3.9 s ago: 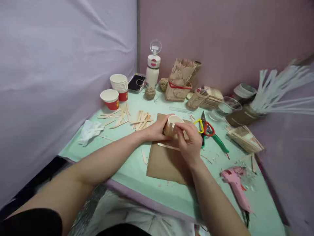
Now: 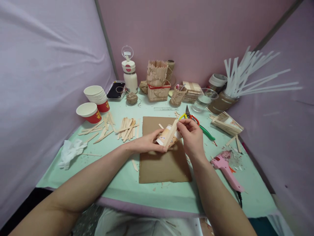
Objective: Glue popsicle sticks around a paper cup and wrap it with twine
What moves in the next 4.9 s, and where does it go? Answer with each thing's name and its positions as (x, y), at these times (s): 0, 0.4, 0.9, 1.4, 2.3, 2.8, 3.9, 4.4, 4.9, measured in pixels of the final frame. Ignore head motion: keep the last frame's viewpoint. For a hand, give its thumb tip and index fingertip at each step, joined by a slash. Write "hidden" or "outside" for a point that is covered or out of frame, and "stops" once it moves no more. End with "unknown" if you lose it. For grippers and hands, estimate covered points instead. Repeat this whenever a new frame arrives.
patterned paper cup: (168, 136) (167, 136) (165, 134) (165, 133) (156, 123) (157, 122) (164, 129) stops
wooden popsicle stick: (171, 134) (171, 134) (171, 133) (171, 132) (171, 140) (171, 149) stops
pink hot glue gun: (226, 170) (226, 170) (226, 170) (226, 170) (226, 170) (226, 170) (199, 162) (183, 161) (182, 160)
left hand: (168, 151)/(169, 131) (168, 151)/(169, 129) (169, 147)/(164, 127) (168, 146)/(164, 125) (161, 134)/(153, 112) (162, 132)/(155, 116) (166, 145)/(164, 122) stops
right hand: (177, 122)/(179, 123) (177, 122)/(179, 123) (177, 122)/(177, 123) (176, 122)/(176, 124) (172, 125)/(172, 128) (212, 143)/(212, 139) (196, 170)/(188, 163) (180, 169)/(174, 161) (179, 168)/(175, 163)

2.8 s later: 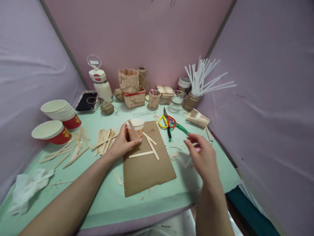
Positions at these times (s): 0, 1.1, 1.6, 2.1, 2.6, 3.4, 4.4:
patterned paper cup: (136, 130) (144, 135) stops
pink hot glue gun: (196, 152) (175, 161) (159, 165) stops
left hand: (142, 139)/(134, 124) (147, 151)/(143, 128) (148, 152)/(144, 130) stops
right hand: (186, 139)/(186, 136) (176, 168)/(170, 164) (162, 171)/(157, 165) (161, 171)/(157, 166) stops

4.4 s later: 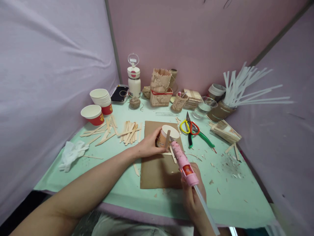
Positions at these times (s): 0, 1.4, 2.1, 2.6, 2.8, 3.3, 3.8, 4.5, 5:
patterned paper cup: (169, 136) (158, 125) (166, 137) (168, 142) (168, 143) (169, 143) (169, 144) (167, 135) (167, 136)
wooden popsicle stick: (173, 155) (167, 140) (182, 139) (176, 145) (176, 145) (174, 145) (173, 145) (166, 131) (167, 131)
pink hot glue gun: (185, 166) (232, 175) stops
left hand: (169, 152)/(168, 127) (164, 136)/(157, 121) (171, 148)/(166, 131) (172, 153)/(170, 140) (172, 154)/(171, 140) (171, 156)/(170, 140) (170, 157)/(169, 140) (167, 140)/(168, 137) (168, 142)/(170, 136)
right hand: (182, 174)/(179, 170) (171, 145)/(170, 144) (187, 129)/(186, 121) (180, 131)/(179, 125) (180, 130)/(182, 127) (178, 130)/(181, 129) (177, 131)/(180, 130) (163, 144)/(170, 124) (162, 147)/(169, 122)

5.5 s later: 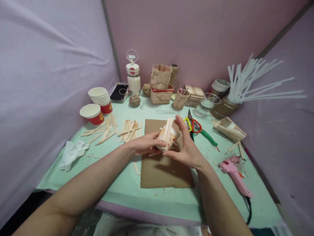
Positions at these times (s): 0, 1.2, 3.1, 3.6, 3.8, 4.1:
patterned paper cup: (169, 137) (168, 138) hidden (164, 134) stops
wooden popsicle stick: (169, 133) (170, 134) hidden (163, 140) (160, 139) (159, 139)
right hand: (162, 152)/(177, 116) (163, 149)/(173, 118) (171, 145)/(189, 114) (169, 144)/(180, 118) (165, 143)/(165, 130) (167, 140)/(163, 134)

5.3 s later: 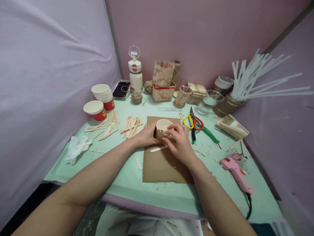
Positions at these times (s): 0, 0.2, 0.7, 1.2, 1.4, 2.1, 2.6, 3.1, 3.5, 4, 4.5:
patterned paper cup: (164, 129) (164, 129) (160, 122) (161, 123) (161, 123) (162, 128) stops
wooden popsicle stick: (162, 134) (162, 134) (158, 124) (159, 125) (159, 127) (158, 133) stops
left hand: (167, 142)/(166, 126) (167, 142)/(167, 126) (165, 135)/(159, 119) (165, 136)/(159, 120) (165, 138)/(161, 120) (166, 139)/(164, 121) (164, 138)/(162, 121) (162, 140)/(162, 121) (136, 115)/(141, 105) (129, 82)/(125, 80) (129, 88)/(121, 84)
right hand: (164, 137)/(163, 135) (165, 137)/(163, 135) (171, 131)/(171, 133) (167, 135)/(167, 138) (167, 135)/(166, 138) (165, 138)/(165, 140) (167, 137)/(168, 140) (168, 138)/(168, 141) (166, 140)/(166, 142) stops

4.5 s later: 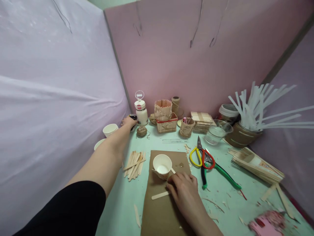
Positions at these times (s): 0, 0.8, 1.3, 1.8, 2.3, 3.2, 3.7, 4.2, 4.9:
wooden popsicle stick: (156, 174) (156, 174) (156, 174) (156, 174) (158, 174) (161, 163) (161, 165) (160, 165) (160, 168)
left hand: (138, 121)/(131, 118) (138, 131)/(135, 123) (144, 151)/(145, 141) (151, 172)/(159, 147) (166, 184)/(167, 154) (165, 165)/(163, 157) (167, 167)/(163, 158) (167, 169)/(163, 157) (167, 175)/(164, 154)
right hand: (169, 182)/(169, 185) (170, 180)/(170, 184) (172, 178)/(172, 182) (173, 178)/(173, 180) (172, 179)/(173, 181) (168, 178)/(168, 182) stops

